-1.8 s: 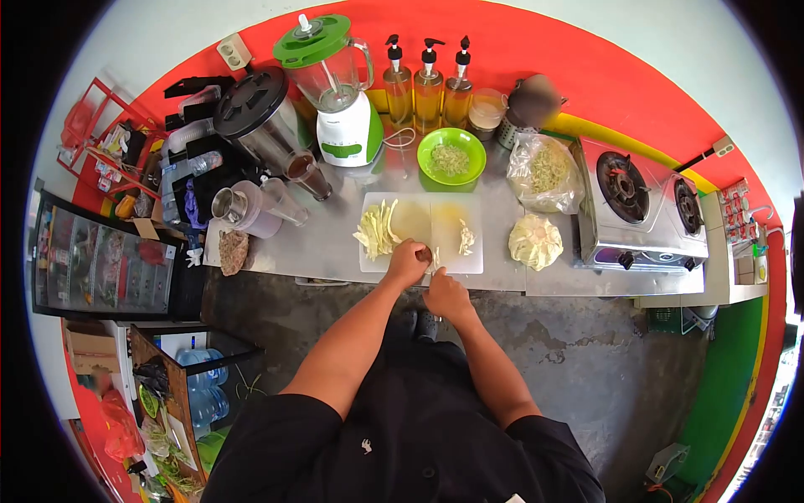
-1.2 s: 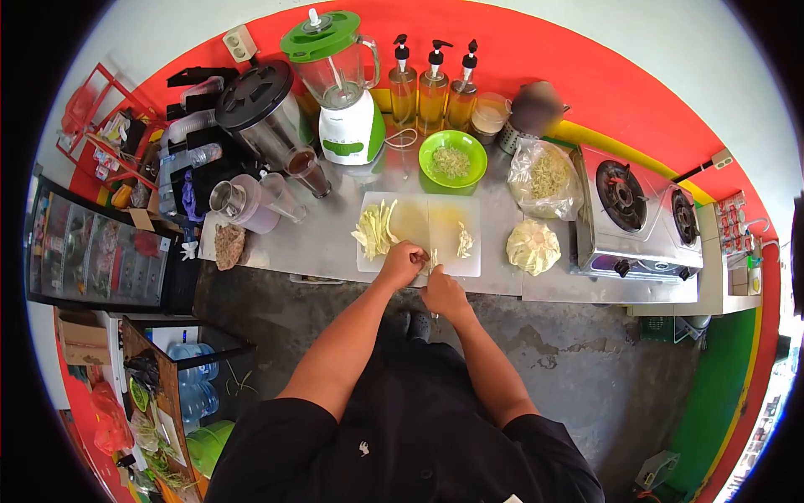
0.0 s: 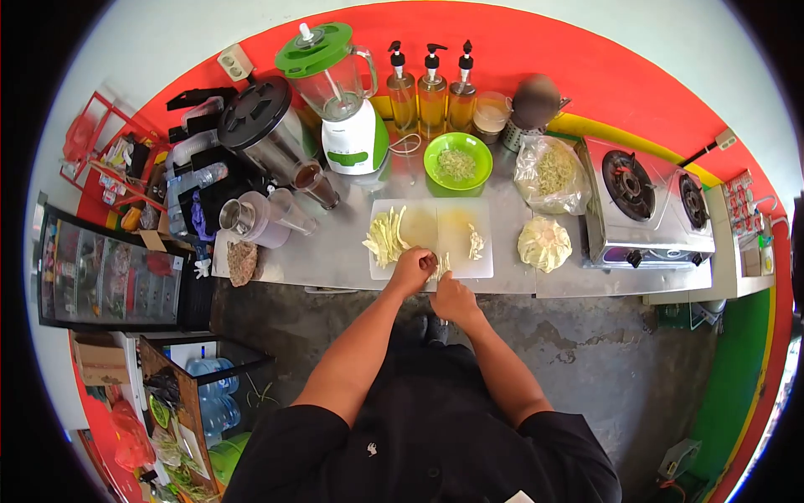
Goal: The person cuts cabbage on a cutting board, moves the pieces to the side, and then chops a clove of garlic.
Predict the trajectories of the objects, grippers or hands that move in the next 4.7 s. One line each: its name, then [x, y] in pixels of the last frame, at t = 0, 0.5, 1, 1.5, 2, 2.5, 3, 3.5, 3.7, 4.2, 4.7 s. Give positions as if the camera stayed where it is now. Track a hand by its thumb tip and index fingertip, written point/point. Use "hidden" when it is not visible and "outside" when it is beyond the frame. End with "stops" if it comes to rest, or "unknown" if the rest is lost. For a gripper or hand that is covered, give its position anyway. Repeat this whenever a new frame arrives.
kitchen knife: [437, 254] [469, 254] [456, 248] [447, 253] [448, 250] [448, 254] [446, 261] [444, 255] [444, 250] [441, 255] [442, 258]
right hand: [434, 291]/[449, 281] [466, 290]/[476, 280] [456, 285]/[468, 280] [449, 295]/[458, 283] [452, 294]/[461, 281] [456, 293]/[463, 280] [456, 306]/[463, 288] [449, 301]/[458, 285] stops

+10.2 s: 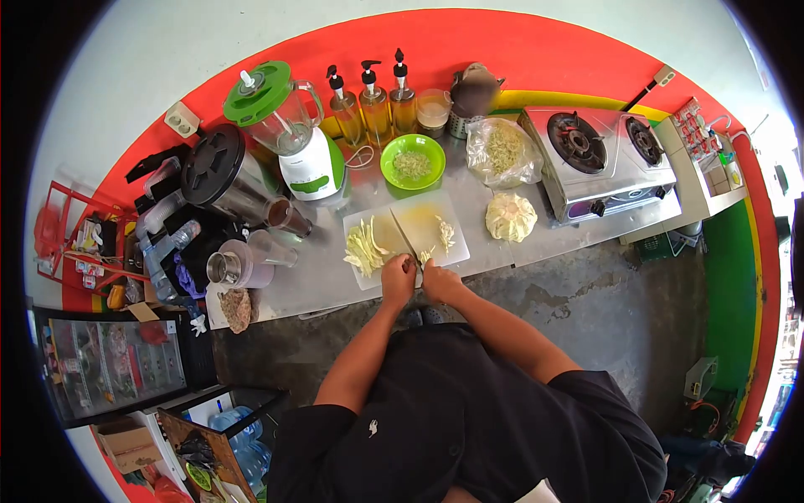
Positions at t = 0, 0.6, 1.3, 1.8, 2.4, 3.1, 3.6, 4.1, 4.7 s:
kitchen knife: [411, 246] [413, 244] [435, 234] [431, 228] [432, 244] [422, 246] [436, 242] [435, 240] [425, 243]
small bunch of cabbage strips: [416, 262] [426, 255] [445, 239] stops
long pale cabbage strips: [373, 240] [373, 240] [373, 240] [370, 238] [380, 236] [375, 264] [398, 257] [408, 255] [414, 254]
left hand: [414, 263]/[412, 261] [407, 264]/[406, 263] [405, 263]/[403, 261] [368, 233]/[363, 223] [374, 222]/[370, 221] [363, 260]/[352, 254] [397, 254]/[388, 235] [416, 256]/[417, 249] [419, 250]/[419, 245]
right hand: [430, 282]/[434, 269] [424, 278]/[434, 268] [453, 268]/[460, 258] [449, 262]/[455, 251] [451, 278]/[459, 267] [434, 280]/[444, 272] [449, 279]/[458, 272] [447, 275]/[456, 266] [441, 275]/[448, 267]

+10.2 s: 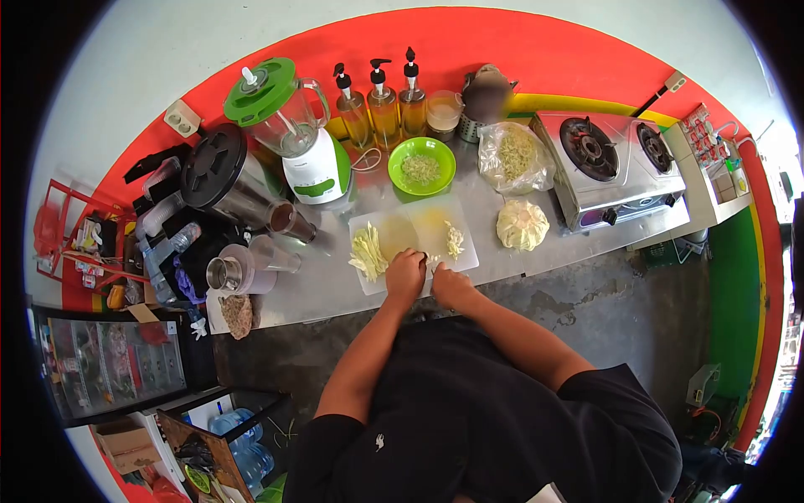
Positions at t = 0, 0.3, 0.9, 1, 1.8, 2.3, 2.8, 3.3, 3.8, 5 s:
kitchen knife: [423, 250] [421, 250] [423, 250] [421, 247] [419, 247] [422, 247] [419, 252] [417, 249] [416, 251] [444, 238]
right hand: [439, 282]/[445, 272] [439, 277]/[443, 267] [439, 283]/[443, 272] [437, 281]/[442, 267] [439, 278]/[443, 261] [445, 281]/[449, 271] [436, 283]/[443, 273] [432, 279]/[439, 268] [433, 280]/[438, 270] [454, 278]/[466, 270]

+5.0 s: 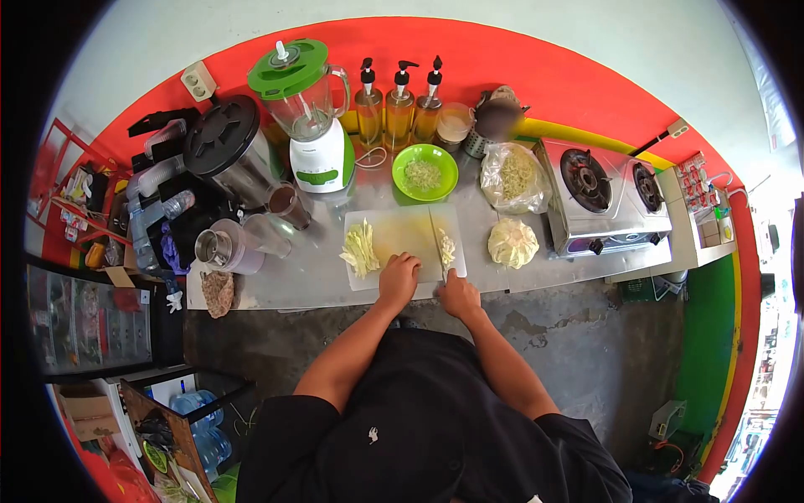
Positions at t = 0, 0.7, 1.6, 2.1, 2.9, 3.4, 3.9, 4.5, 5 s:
kitchen knife: [437, 245] [422, 257] [419, 254] stops
right hand: [442, 285]/[454, 279] [428, 291]/[439, 283] [429, 293]/[439, 281] [426, 288]/[434, 274] stops

